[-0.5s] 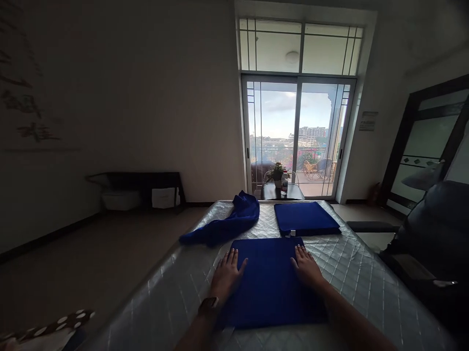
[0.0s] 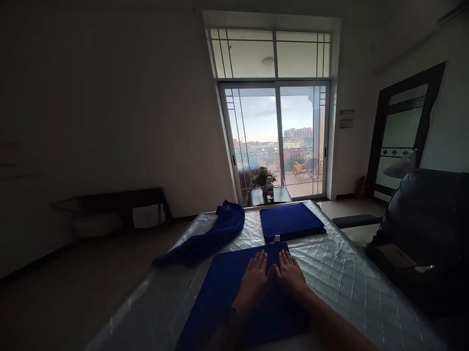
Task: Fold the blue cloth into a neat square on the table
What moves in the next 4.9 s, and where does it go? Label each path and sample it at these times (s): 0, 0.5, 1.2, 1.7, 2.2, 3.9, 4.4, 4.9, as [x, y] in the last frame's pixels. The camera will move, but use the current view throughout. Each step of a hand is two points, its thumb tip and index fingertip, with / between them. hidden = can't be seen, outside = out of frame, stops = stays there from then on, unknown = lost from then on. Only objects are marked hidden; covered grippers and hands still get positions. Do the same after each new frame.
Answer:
left hand: [270, 268]/[264, 255] [244, 287]/[245, 273] [216, 295]/[207, 281] [214, 296]/[206, 280] [287, 315]/[285, 288] unknown
right hand: [277, 269]/[279, 254] [276, 267]/[280, 254] [277, 266]/[276, 253] [276, 306]/[282, 283] [281, 308]/[279, 287] [280, 297]/[285, 278] [274, 276]/[280, 260] [276, 274]/[281, 259]

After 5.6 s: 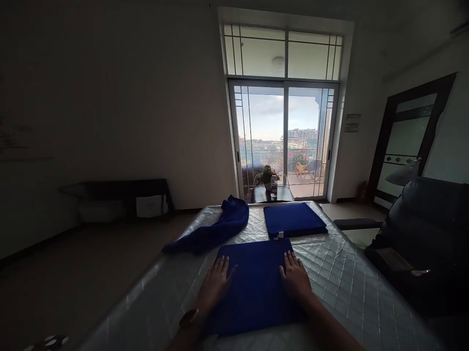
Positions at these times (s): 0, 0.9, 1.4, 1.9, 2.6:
left hand: [235, 269]/[229, 260] [233, 269]/[223, 260] [233, 269]/[223, 259] [243, 259]/[235, 250] [246, 255]/[247, 248]
right hand: [281, 267]/[285, 254] [280, 255]/[283, 245] [278, 250]/[282, 241] stops

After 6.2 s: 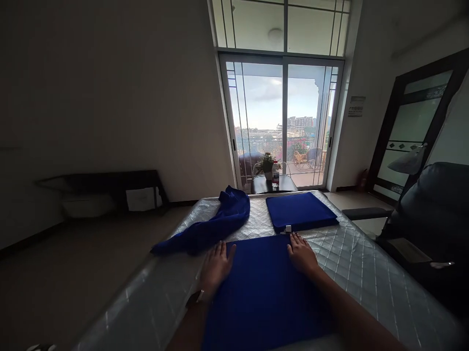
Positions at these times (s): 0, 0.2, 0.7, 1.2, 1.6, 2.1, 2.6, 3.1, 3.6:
left hand: [234, 248]/[224, 243] [233, 244]/[222, 240] [273, 259]/[267, 246] [242, 249]/[231, 242] [242, 249]/[231, 242] [242, 250]/[232, 242] [294, 269]/[296, 255] unknown
right hand: [288, 245]/[291, 234] [288, 245]/[291, 234] [288, 244]/[291, 234] [288, 245]/[291, 234] [290, 244]/[288, 232] [294, 273]/[296, 256] [299, 279]/[296, 258] [298, 276]/[298, 258] [299, 288]/[298, 269]

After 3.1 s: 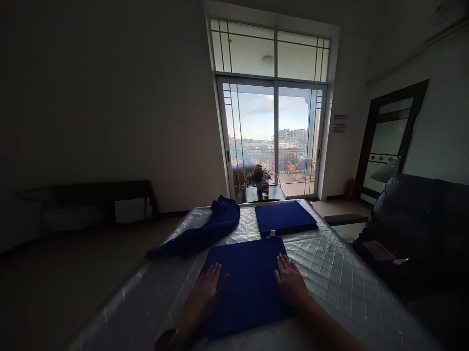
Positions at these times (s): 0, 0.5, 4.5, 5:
folded blue cloth: [246, 282] [246, 282] [298, 267] [281, 178]
right hand: [276, 271]/[277, 257] [275, 280]/[277, 266] [363, 237]/[355, 238] [313, 167]/[309, 167]

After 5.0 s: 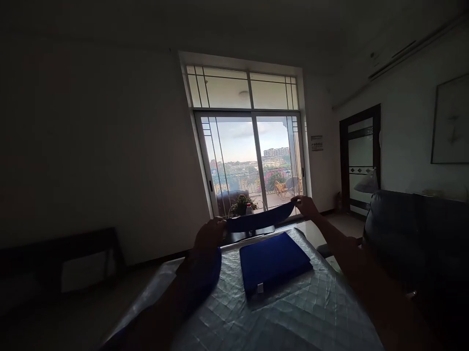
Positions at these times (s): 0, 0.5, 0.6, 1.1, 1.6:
folded blue cloth: [261, 218] [273, 254] stops
left hand: [221, 232]/[229, 226] [245, 292]/[255, 284] [244, 292]/[255, 286] [250, 290]/[257, 277] [226, 289]/[227, 281]

